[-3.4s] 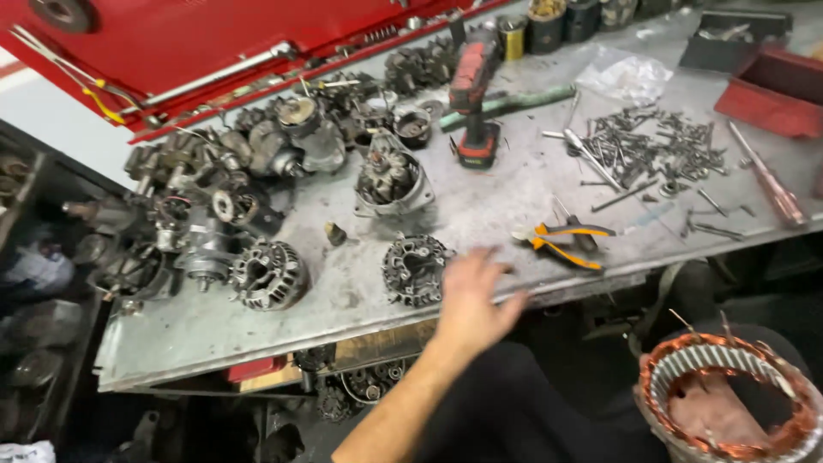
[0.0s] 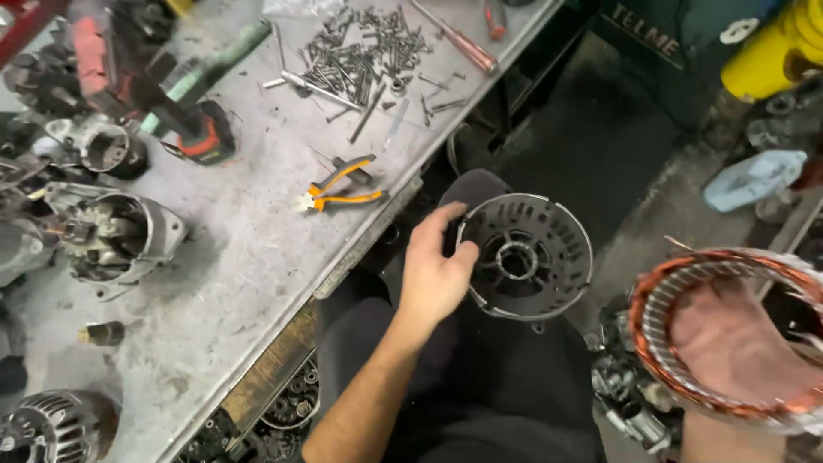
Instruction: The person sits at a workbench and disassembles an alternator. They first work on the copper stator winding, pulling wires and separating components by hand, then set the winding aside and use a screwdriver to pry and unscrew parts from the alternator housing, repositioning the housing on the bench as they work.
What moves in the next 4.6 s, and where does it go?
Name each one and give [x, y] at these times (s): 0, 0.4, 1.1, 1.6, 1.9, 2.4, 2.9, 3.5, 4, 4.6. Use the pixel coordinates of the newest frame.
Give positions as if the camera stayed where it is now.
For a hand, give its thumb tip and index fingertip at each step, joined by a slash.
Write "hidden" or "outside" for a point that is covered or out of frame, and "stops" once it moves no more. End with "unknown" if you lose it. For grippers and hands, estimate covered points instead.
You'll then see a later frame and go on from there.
copper stator winding ring: [733, 334] [717, 339] [731, 334] [665, 284] [585, 295] [571, 276] [568, 274] [556, 277] [553, 277] [550, 270]
gray vented alternator rear housing: [525, 257] [533, 272] stops
left hand: [469, 246]/[465, 207] [479, 264]/[472, 235] [523, 301]/[489, 259] [655, 376]/[609, 231] [518, 285]/[520, 211] [492, 318]/[481, 199] [515, 315]/[497, 217] [523, 308]/[491, 231] [521, 310]/[487, 232] [502, 282]/[485, 224]
right hand: outside/[820, 424] outside/[803, 403] outside/[801, 332] [793, 353]/[709, 254] [624, 350]/[693, 234] [642, 298]/[650, 217] [644, 270]/[603, 201] [620, 275]/[584, 216] [620, 275]/[582, 217] [616, 265]/[576, 210]

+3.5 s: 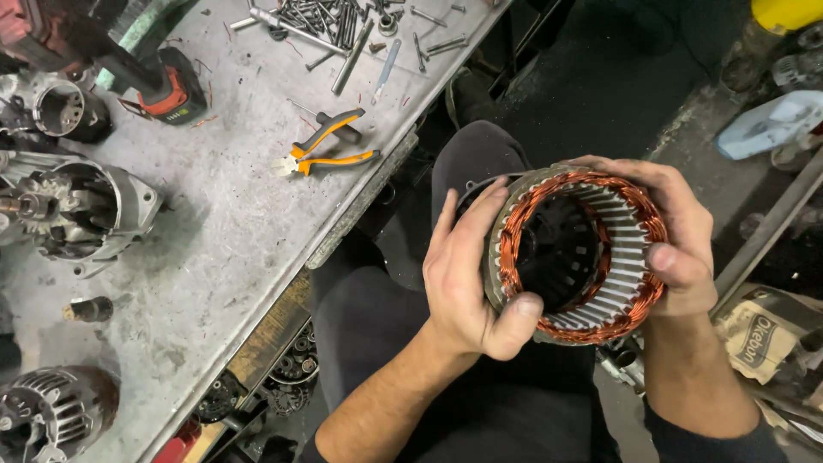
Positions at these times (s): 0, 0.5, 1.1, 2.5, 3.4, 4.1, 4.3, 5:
copper stator winding ring: [576, 253] [573, 254] [568, 244] [555, 248] [561, 259] [532, 261] [531, 262] [547, 256]
left hand: [538, 295]/[496, 199] [535, 299]/[492, 201] [512, 264]/[489, 190] [502, 275]/[479, 202] [501, 279]/[485, 208] [435, 250]/[464, 197] [429, 247]/[464, 198] [444, 246]/[473, 201]
right hand: [657, 251]/[609, 174] [658, 251]/[607, 176] [650, 238]/[598, 166] [638, 247]/[588, 178] [703, 333]/[617, 180] [561, 338]/[616, 180] [553, 320]/[608, 196] [581, 302]/[614, 201]

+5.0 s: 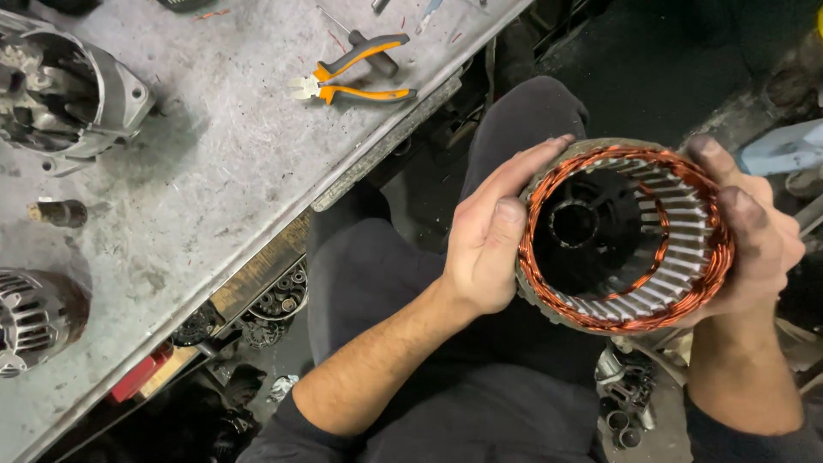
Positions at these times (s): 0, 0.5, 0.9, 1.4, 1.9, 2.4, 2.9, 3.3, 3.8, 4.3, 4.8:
copper stator winding ring: [625, 237] [618, 237] [641, 241] [633, 239] [624, 236] [643, 249] [645, 244] [647, 235] [655, 240] [657, 229] [654, 233]
left hand: [513, 203]/[548, 158] [498, 203]/[539, 154] [513, 199]/[564, 154] [494, 178]/[566, 144] [497, 191]/[553, 151] [550, 229]/[568, 173] [552, 234]/[571, 169] [540, 227]/[581, 157] [576, 202]/[614, 160] [574, 205]/[625, 155] [557, 200]/[612, 154]
right hand: [634, 293]/[727, 186] [652, 292]/[744, 184] [668, 253]/[791, 204] [672, 245]/[804, 196] [691, 218]/[731, 168] [649, 255]/[763, 148] [649, 247]/[733, 149] [645, 242]/[726, 146] [647, 245]/[743, 152] [646, 240]/[754, 153] [655, 243]/[747, 161]

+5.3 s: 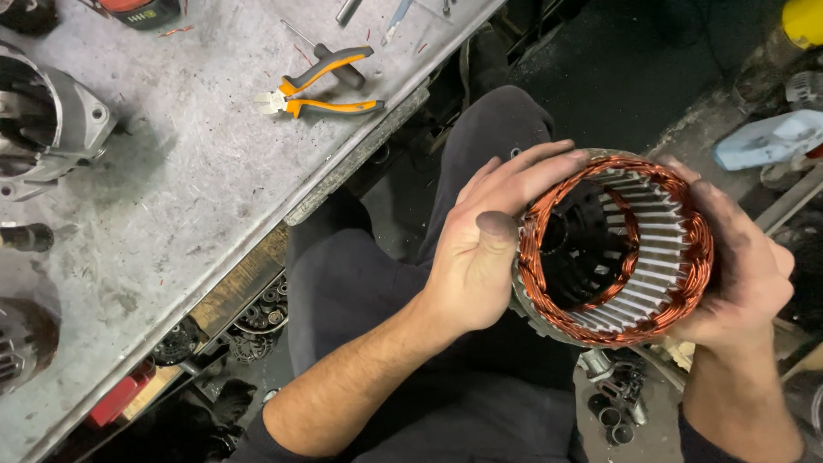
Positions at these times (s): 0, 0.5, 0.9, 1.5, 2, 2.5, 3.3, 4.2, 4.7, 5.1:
copper stator winding ring: [613, 248] [600, 230] [562, 197] [570, 194] [286, 139] [240, 281] [249, 297] [284, 296] stops
gray vented alternator rear housing: [581, 239] [581, 239] [581, 239] [581, 239] [558, 242] [589, 235] [574, 213] [577, 225] [570, 227] [569, 228]
left hand: [500, 216]/[570, 168] [449, 193]/[549, 141] [385, 126]/[504, 94] [472, 167]/[505, 80] [192, 166]/[256, 90] [190, 279]/[230, 226] [204, 297]/[246, 250] [278, 284]/[318, 262] [274, 284]/[318, 260] [203, 341]/[302, 250]
right hand: [618, 272]/[703, 175] [629, 237]/[706, 151] [680, 212]/[664, 117] [685, 189]/[694, 116] [532, 314]/[553, 291] [699, 251]/[654, 237] [679, 201]/[646, 204] [659, 213]/[634, 211] [648, 217]/[610, 188] [646, 218]/[606, 187]

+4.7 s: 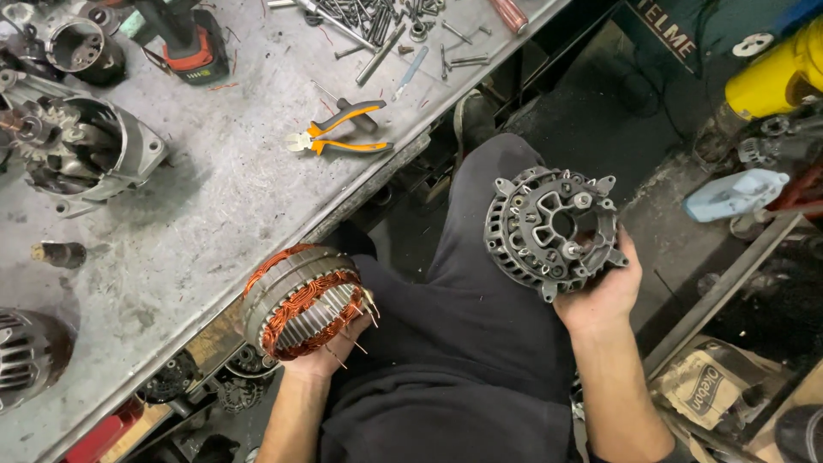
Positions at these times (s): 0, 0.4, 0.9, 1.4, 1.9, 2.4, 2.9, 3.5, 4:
copper stator winding ring: [304, 304] [303, 299] [237, 275] [233, 285] [192, 273] [145, 278] [142, 268] stops
gray vented alternator rear housing: [553, 231] [552, 232] [562, 243] [562, 243] [558, 252] [561, 240] [423, 208] [277, 219] [286, 209]
orange-handled cutting pliers: [338, 132] [338, 132] [338, 132] [338, 132] [338, 132] [338, 132] [338, 132] [338, 132] [334, 104]
left hand: [289, 295]/[329, 275] [226, 337]/[317, 263] [171, 314]/[255, 268] [168, 305]/[256, 270] [140, 301]/[198, 268] [112, 327]/[163, 315] [368, 302]/[285, 236] [308, 260]/[218, 226] [317, 246]/[232, 221]
right hand: [616, 222]/[583, 200] [614, 222]/[579, 199] [621, 232]/[590, 201] [569, 280]/[586, 229] [558, 287]/[597, 239] [618, 249]/[595, 227] [472, 183]/[453, 176] [325, 176]/[335, 196] [355, 128]/[354, 105]

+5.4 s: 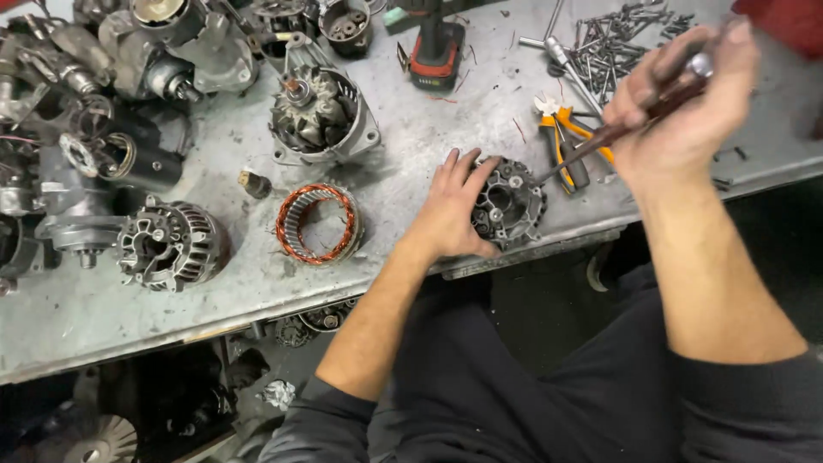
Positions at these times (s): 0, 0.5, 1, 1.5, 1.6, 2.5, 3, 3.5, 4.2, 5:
gray vented alternator rear housing: [502, 203] [512, 199] [513, 205] [513, 214] [515, 210] [513, 209] [521, 202] [518, 213] [511, 214] [512, 208]
long red-handled screwdriver: [637, 118] [613, 107] [580, 122] [565, 141] [576, 120] [568, 131] [571, 120] [577, 144] [526, 120] [533, 144]
left hand: [495, 251]/[487, 153] [498, 256]/[502, 159] [500, 263]/[506, 166] [522, 247]/[530, 171] [524, 239]/[530, 170] [521, 232]/[528, 172] [525, 233]/[525, 162] [524, 234]/[522, 168] [518, 232]/[512, 169] [517, 226]/[511, 167]
right hand: [742, 43]/[679, 86] [720, 18]/[670, 84] [627, 69]/[621, 112] [607, 96]/[599, 131] [629, 45]/[609, 94] [613, 64]/[590, 98] [579, 90]/[566, 131] [654, 82]/[625, 113] [525, 70]/[556, 80] [547, 138]/[569, 124]

